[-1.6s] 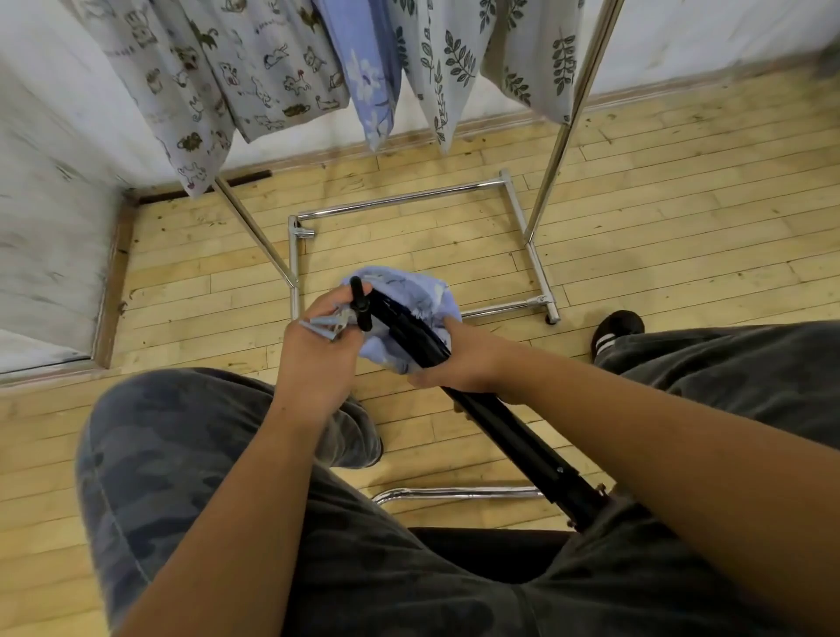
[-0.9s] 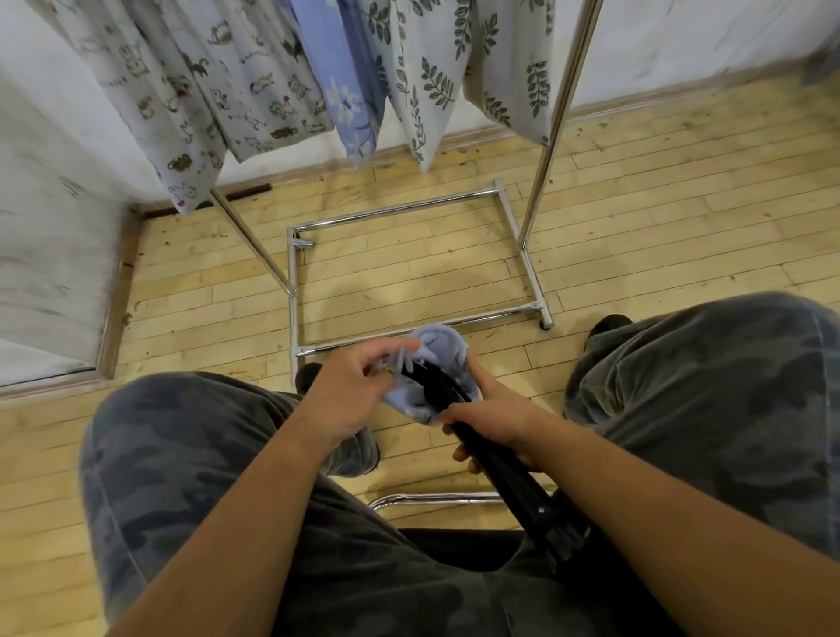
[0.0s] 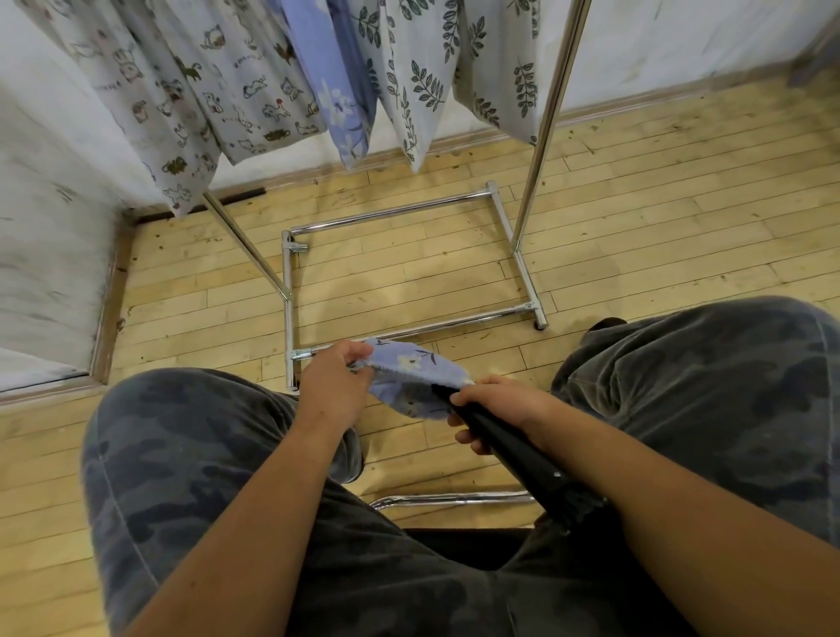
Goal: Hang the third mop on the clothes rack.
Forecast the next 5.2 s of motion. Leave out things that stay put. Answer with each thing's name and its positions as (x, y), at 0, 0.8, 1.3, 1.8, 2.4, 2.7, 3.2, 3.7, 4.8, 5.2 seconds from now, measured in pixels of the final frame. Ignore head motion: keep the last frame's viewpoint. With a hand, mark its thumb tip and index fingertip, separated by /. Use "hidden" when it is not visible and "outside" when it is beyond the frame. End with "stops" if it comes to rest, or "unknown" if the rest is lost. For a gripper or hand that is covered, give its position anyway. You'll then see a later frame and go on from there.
black hand pump: (499, 437) (494, 427) (492, 425) (486, 434) (481, 436) (481, 435) (481, 439) stops
left hand: (366, 363)/(368, 345) (372, 369)/(379, 374) (374, 374)/(369, 386) (357, 358)/(377, 364) (350, 357)/(354, 373) (357, 352)/(375, 354) (374, 344)/(394, 339) (387, 354)/(394, 348) (374, 353)/(387, 352) (375, 368)/(384, 351)
right hand: (454, 398)/(462, 397) (465, 384)/(468, 385) (460, 382)/(463, 382) (455, 397)/(455, 398) (448, 403)/(449, 401) (451, 400)/(449, 399) (449, 405)/(451, 404) (437, 394)/(451, 398) (441, 405)/(451, 406) (449, 408)/(452, 405)

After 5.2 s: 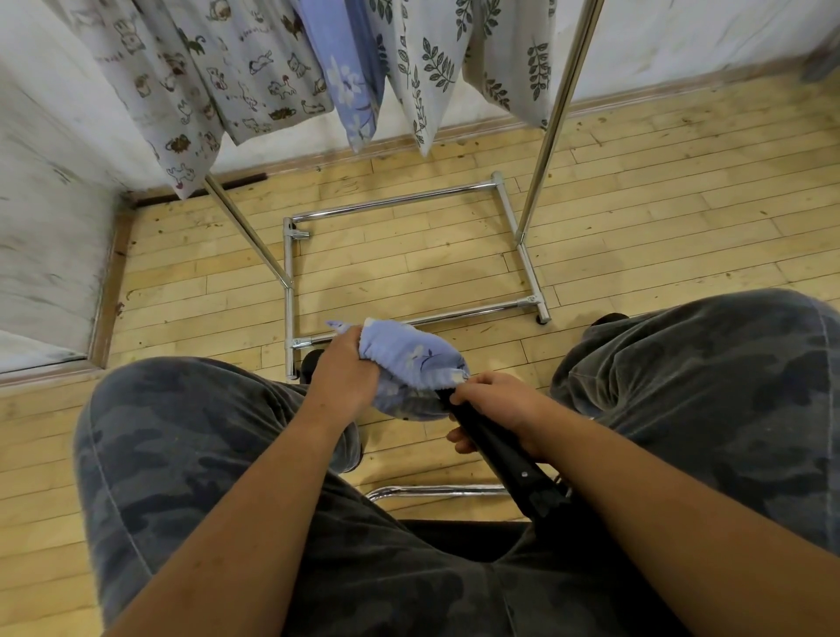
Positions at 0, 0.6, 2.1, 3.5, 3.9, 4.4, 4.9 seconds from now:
black hand pump: (484, 436) (484, 423) (452, 375) (411, 331) (461, 340) (472, 336) (472, 336)
blue floral drawstring bag: (412, 366) (423, 362) (424, 397) (437, 384) (446, 419) (419, 374) (420, 379)
left hand: (377, 358)/(386, 342) (402, 378)/(403, 375) (440, 394)/(447, 363) (430, 357)/(422, 345) (447, 386)/(448, 356) (381, 363)/(380, 361) (399, 370)/(380, 392)
right hand: (452, 400)/(455, 397) (446, 389)/(447, 391) (464, 381)/(452, 388) (453, 344)/(450, 347) (432, 369)/(441, 343) (445, 357)/(449, 338) (448, 358)/(445, 337)

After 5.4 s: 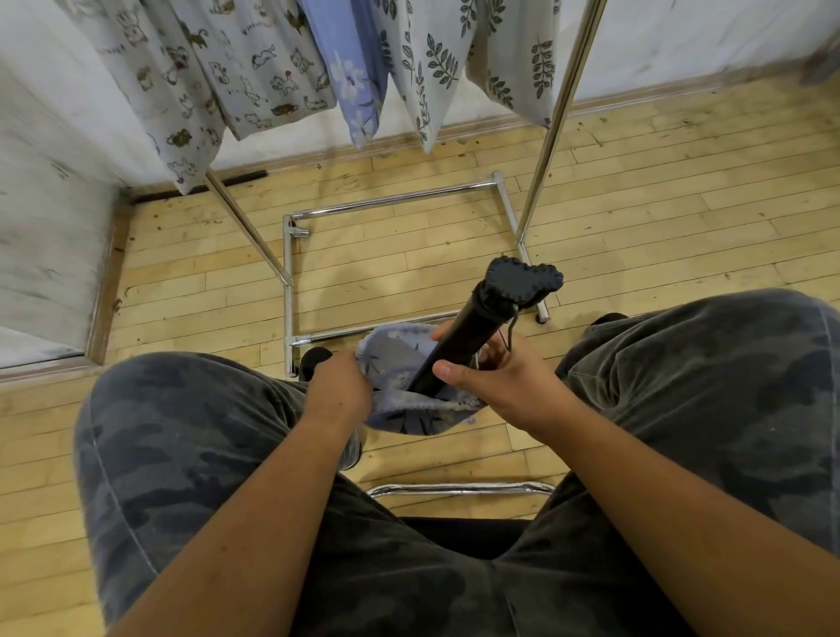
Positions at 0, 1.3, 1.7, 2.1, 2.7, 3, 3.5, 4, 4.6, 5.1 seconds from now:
black hand pump: (466, 338) (479, 330) (483, 329) (470, 348) (479, 345) (473, 355) (467, 361) (469, 355) (466, 363) (438, 408)
blue floral drawstring bag: (409, 381) (434, 395) (433, 391) (435, 388) (448, 394) (442, 392) (450, 402) (456, 401) (429, 373) (426, 350)
left hand: (353, 377)/(356, 375) (415, 375)/(397, 398) (401, 359)/(391, 383) (405, 358)/(410, 369) (430, 367)/(438, 380) (416, 353)/(421, 362) (413, 334)/(413, 371) (417, 374)/(401, 376) (412, 361)/(391, 360) (418, 348)/(385, 307)
right hand: (438, 366)/(436, 341) (452, 348)/(466, 333) (455, 348)/(468, 336) (447, 365)/(450, 348) (456, 364)/(473, 357) (456, 372)/(467, 362) (479, 365)/(466, 354) (490, 357)/(473, 345) (465, 367)/(460, 366) (443, 412)/(418, 393)

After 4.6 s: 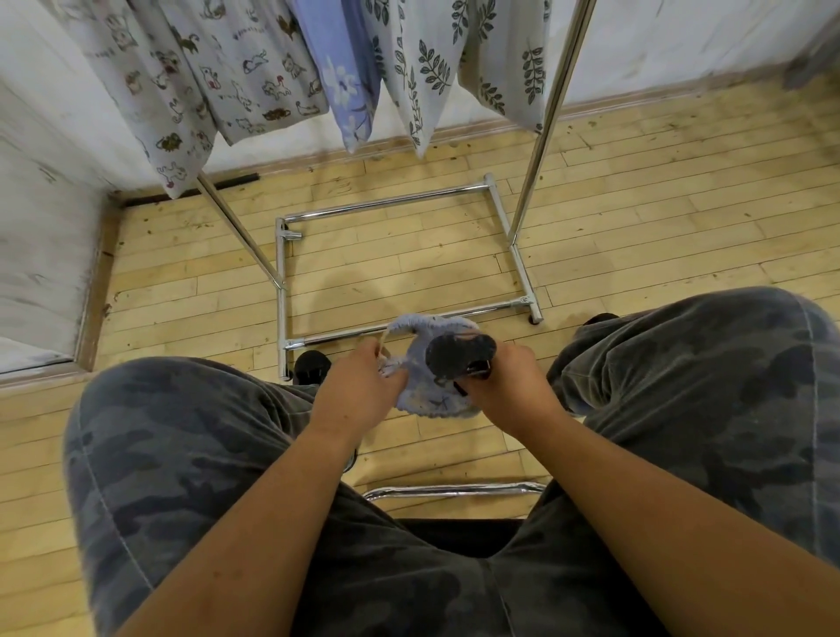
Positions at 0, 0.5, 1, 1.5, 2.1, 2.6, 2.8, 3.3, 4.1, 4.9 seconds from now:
black hand pump: (461, 364) (433, 409) (432, 407) (438, 392) (432, 370) (402, 344) (400, 345) (420, 361) (425, 378) (432, 389)
blue floral drawstring bag: (424, 374) (420, 352) (424, 354) (423, 361) (442, 422) (444, 376) (444, 372) (445, 375) (429, 388) (432, 400)
left hand: (406, 362)/(386, 362) (412, 350)/(379, 309) (392, 341)/(385, 362) (392, 339)/(396, 339) (453, 383)/(445, 369) (424, 351)/(416, 351) (422, 352)/(415, 347) (426, 367)/(413, 375) (433, 390)/(439, 358) (413, 372)/(413, 380)
right hand: (459, 368)/(455, 366) (438, 413)/(414, 394) (435, 416)/(415, 390) (441, 393)/(422, 377) (445, 388)/(434, 350) (479, 345)/(480, 347) (476, 343)/(475, 348) (466, 328)/(462, 351) (424, 358)/(443, 360) (421, 379)/(441, 378)

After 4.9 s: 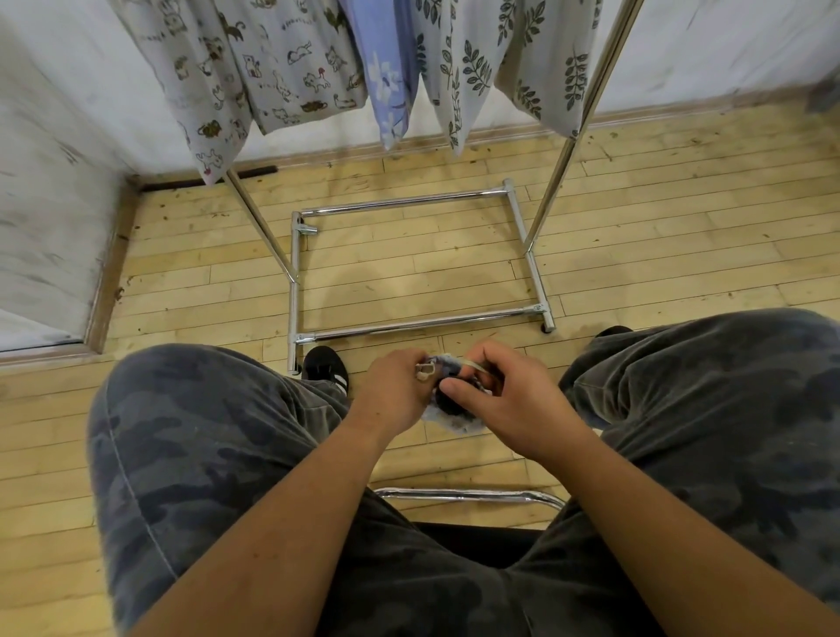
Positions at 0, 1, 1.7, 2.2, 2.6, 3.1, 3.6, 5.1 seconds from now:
black hand pump: (453, 394) (467, 395) (467, 414) (467, 416) (479, 424) (465, 424) (463, 401) (480, 363)
blue floral drawstring bag: (453, 405) (467, 407) (466, 433) (464, 424) (485, 435) (468, 440) (484, 416) (440, 434)
left hand: (432, 375)/(432, 383) (455, 366)/(452, 381) (450, 374)/(447, 382) (463, 375)/(451, 390) (483, 376)/(484, 386) (483, 396)/(468, 380) (465, 377)/(455, 368) (485, 356)/(464, 347)
right hand: (446, 384)/(465, 383) (451, 386)/(484, 346) (453, 385)/(467, 398) (445, 399)/(468, 400) (458, 394)/(476, 388) (492, 359)/(477, 351) (484, 351)/(463, 341) (494, 303)/(471, 316)

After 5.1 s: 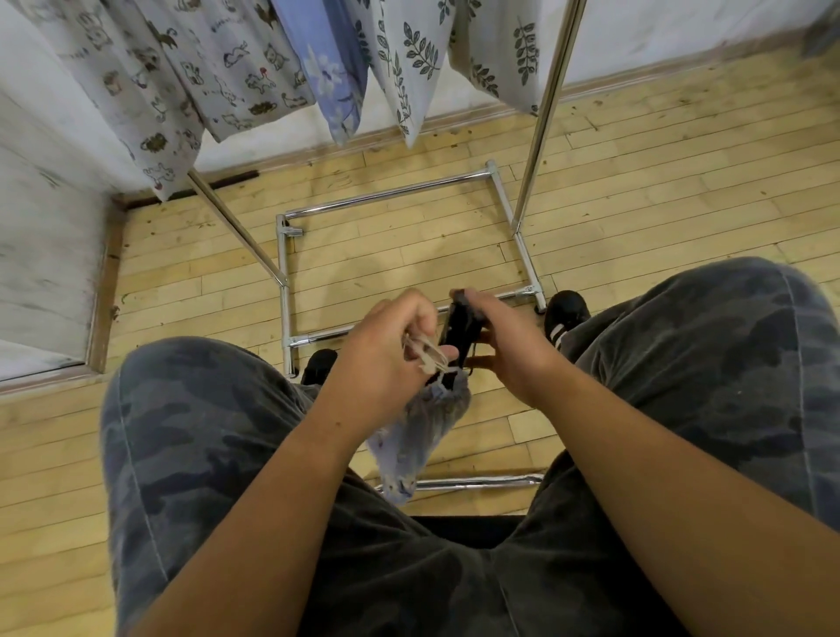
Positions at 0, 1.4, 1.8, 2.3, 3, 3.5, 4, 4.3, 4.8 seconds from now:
black hand pump: (453, 355) (436, 376) (445, 364) (433, 364) (440, 362) (430, 362) (422, 362) (439, 353) (456, 354)
blue floral drawstring bag: (417, 429) (462, 429) (458, 416) (444, 407) (427, 407) (427, 402) (409, 415) (414, 406) (422, 399)
left hand: (454, 348)/(428, 341) (436, 332)/(420, 338) (448, 339)/(437, 322) (422, 317)/(404, 340) (428, 335)/(415, 344) (411, 329)/(404, 344) (430, 318)/(439, 329) (414, 316)/(438, 319) (374, 315)/(383, 311)
right hand: (465, 292)/(446, 306) (424, 393)/(417, 351) (434, 388)/(426, 332) (440, 374)/(440, 325) (417, 372)/(419, 333) (400, 391)/(418, 326) (419, 373)/(419, 323) (423, 368)/(438, 330) (434, 365)/(456, 324)

